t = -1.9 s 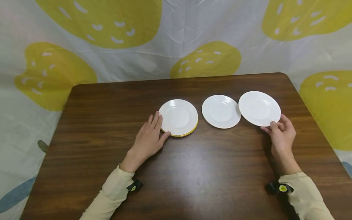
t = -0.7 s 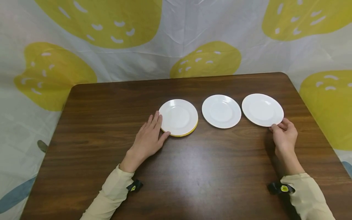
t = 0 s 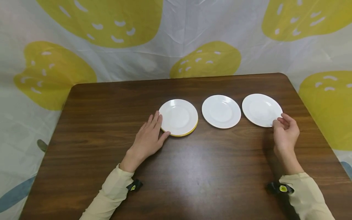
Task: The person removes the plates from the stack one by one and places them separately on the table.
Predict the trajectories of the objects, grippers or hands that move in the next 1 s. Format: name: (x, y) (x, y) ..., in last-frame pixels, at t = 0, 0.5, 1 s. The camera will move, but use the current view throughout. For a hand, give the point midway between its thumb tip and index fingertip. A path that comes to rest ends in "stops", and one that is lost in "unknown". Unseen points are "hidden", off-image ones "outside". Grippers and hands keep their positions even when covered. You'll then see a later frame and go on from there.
right hand: (274, 117) (264, 112) unknown

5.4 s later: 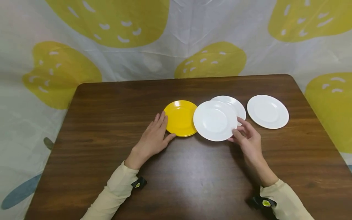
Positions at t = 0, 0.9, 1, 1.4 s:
white plate: (215, 120) (229, 126) (232, 127) (239, 130)
right hand: (232, 123) (245, 129) (247, 130) (254, 133)

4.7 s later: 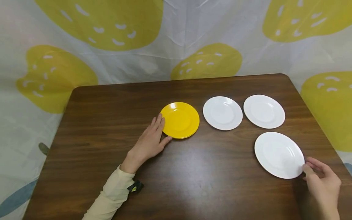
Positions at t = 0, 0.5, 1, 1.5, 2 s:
right hand: (301, 159) (300, 143) (282, 128) (267, 120) (244, 115)

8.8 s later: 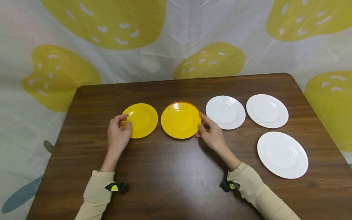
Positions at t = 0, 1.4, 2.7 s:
left hand: (134, 118) (162, 120) (162, 118)

